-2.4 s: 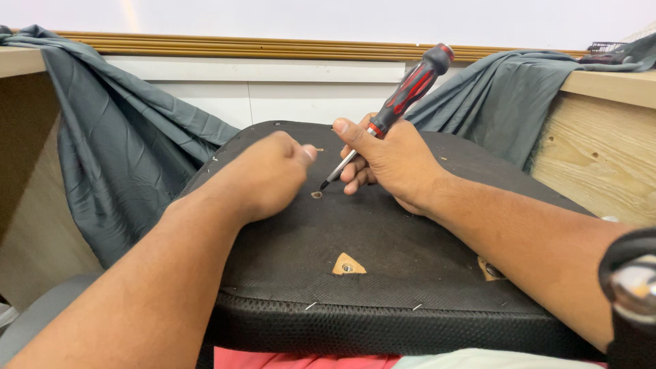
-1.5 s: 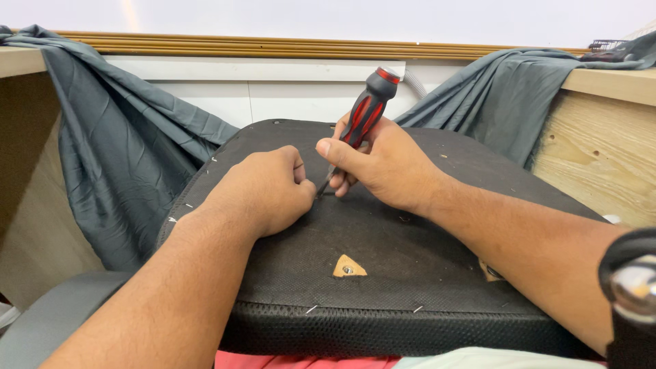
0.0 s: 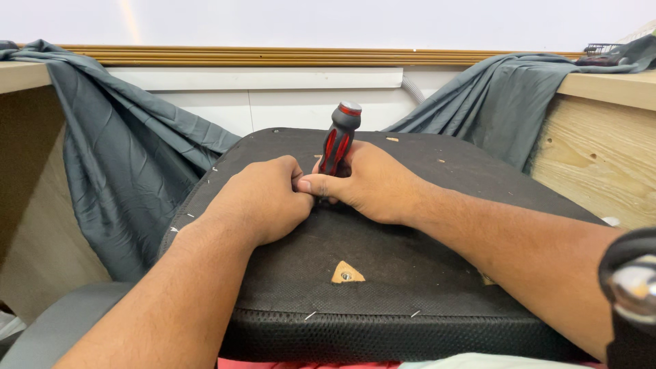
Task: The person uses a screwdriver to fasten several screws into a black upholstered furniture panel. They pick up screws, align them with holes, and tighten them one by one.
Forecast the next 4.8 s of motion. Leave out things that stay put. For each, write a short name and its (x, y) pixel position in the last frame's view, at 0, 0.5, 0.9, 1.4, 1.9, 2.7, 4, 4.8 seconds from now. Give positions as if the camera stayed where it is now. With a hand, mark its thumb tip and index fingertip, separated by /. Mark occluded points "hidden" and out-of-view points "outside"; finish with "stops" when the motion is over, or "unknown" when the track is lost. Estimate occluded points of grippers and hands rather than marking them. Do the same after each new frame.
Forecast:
red and black screwdriver: (336, 152) (340, 149) (335, 149) (338, 149) (352, 130) (349, 126) (390, 121) (389, 124)
left hand: (304, 190)/(295, 181) (328, 203)/(307, 200) (305, 195)/(304, 196) (296, 196)/(300, 195) (296, 197)/(302, 197) (313, 209)/(306, 204) (320, 185)/(317, 196) (319, 201)/(305, 201)
right hand: (301, 185)/(321, 191) (328, 164)/(321, 154) (315, 169)/(323, 161) (324, 169)/(324, 156) (334, 143)/(341, 134) (331, 145)/(335, 132) (395, 97)/(388, 114) (396, 99)/(389, 118)

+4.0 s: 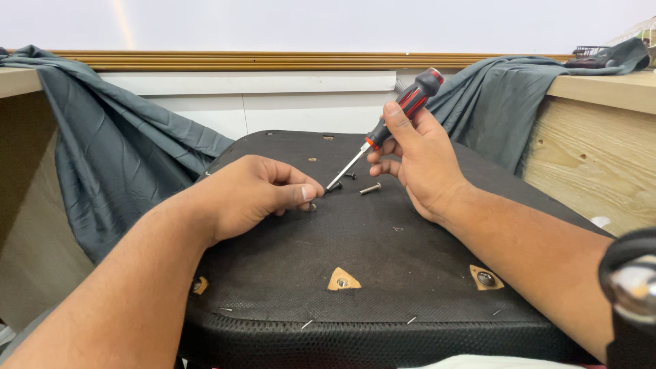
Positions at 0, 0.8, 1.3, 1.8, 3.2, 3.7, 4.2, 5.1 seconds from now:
red and black screwdriver: (387, 127) (386, 131) (374, 127) (364, 117) (350, 108) (383, 102) (393, 101) (394, 111)
left hand: (319, 191)/(316, 202) (318, 206)/(303, 206) (322, 205)/(304, 204) (317, 200)/(310, 202) (319, 204)/(305, 201) (317, 207)/(305, 206) (318, 214)/(309, 203) (318, 169)/(304, 189)
right hand: (392, 104)/(385, 121) (394, 106)/(386, 125) (373, 113)/(370, 122) (327, 162)/(309, 160) (315, 159)/(314, 166) (353, 136)/(348, 148) (361, 134)/(356, 151) (365, 139)/(356, 155)

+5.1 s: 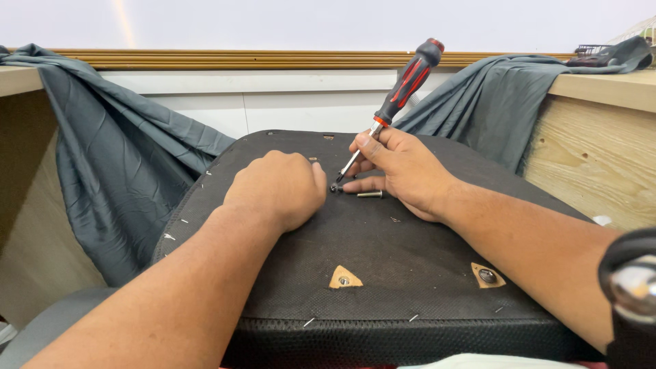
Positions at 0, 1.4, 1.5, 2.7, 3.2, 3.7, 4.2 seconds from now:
red and black screwdriver: (392, 108) (479, 104) (490, 103) stops
long black screw: (334, 188) hidden hidden (385, 206) stops
left hand: (314, 167)/(300, 186) (450, 174)/(439, 176) (472, 178)/(466, 174) (500, 205)/(493, 199) (495, 193)/(479, 188) (497, 201)/(475, 201) (498, 197)/(474, 190)
right hand: (362, 136)/(353, 152) (449, 122)/(440, 137) (466, 124)/(456, 139) (464, 125)/(451, 146) stops

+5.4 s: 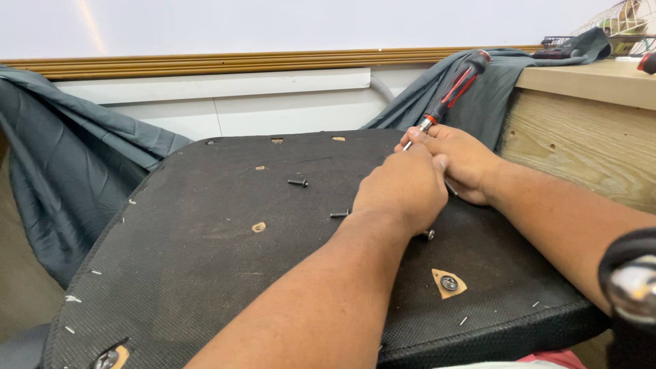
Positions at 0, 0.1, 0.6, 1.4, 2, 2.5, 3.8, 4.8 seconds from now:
red and black screwdriver: (442, 108) (442, 108) (434, 112) (426, 111) (439, 109) (457, 109) (425, 112) (442, 121)
long silver screw: (427, 234) (427, 234) (427, 234) hidden hidden (450, 194) hidden (443, 202)
long black screw: (339, 214) (339, 214) (354, 195) (361, 186) (365, 181) stops
left hand: (440, 161)/(424, 169) (418, 149)/(405, 157) (352, 212)/(329, 199) (432, 226)/(429, 224) (460, 186)/(457, 187) (450, 176)/(441, 179) (440, 206)/(423, 203) (430, 190)/(421, 193)
right hand: (413, 130)/(402, 145) (412, 127)/(404, 143) (407, 131)/(397, 147) (402, 137)/(394, 151) (415, 131)/(405, 149) (443, 129)/(434, 143) (412, 139)/(406, 150) (433, 148)/(405, 153)

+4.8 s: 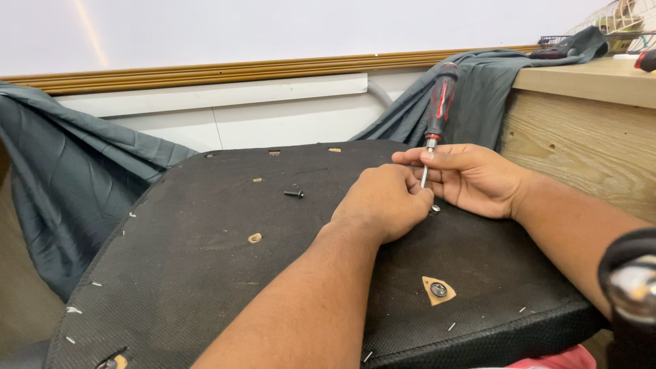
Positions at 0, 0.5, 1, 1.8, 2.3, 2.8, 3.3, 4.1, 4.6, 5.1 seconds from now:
left hand: (425, 195)/(417, 198) (433, 194)/(418, 180) (448, 195)/(437, 193) (438, 201)/(425, 194) (442, 191)/(432, 194) (447, 191)/(432, 186) (437, 194)/(434, 190) (438, 200)/(428, 196) (439, 194)/(431, 192) (439, 195)/(435, 195)
right hand: (427, 154)/(401, 159) (426, 145)/(393, 153) (441, 110)/(412, 149) (465, 93)/(426, 144) (446, 99)/(425, 130) (459, 97)/(428, 127) (457, 96)/(426, 137) (426, 121)/(414, 144) (423, 125)/(418, 150) (432, 120)/(420, 143)

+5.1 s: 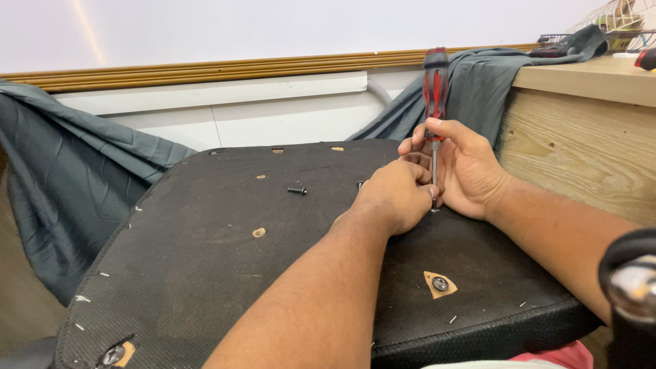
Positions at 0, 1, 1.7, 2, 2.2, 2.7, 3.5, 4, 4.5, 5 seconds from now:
left hand: (440, 192)/(436, 192) (444, 191)/(440, 201) (439, 191)/(436, 198) (440, 194)/(430, 189) (438, 193)/(432, 198) (432, 195)/(430, 188) (418, 205)/(423, 199) (425, 212)/(425, 210) stops
right hand: (434, 118)/(422, 140) (437, 121)/(411, 132) (442, 123)/(412, 128) (425, 130)/(424, 129) (440, 126)/(414, 130) (441, 122)/(408, 132) (430, 127)/(429, 124) (429, 126)/(426, 125) (427, 126)/(420, 133) (430, 126)/(421, 132)

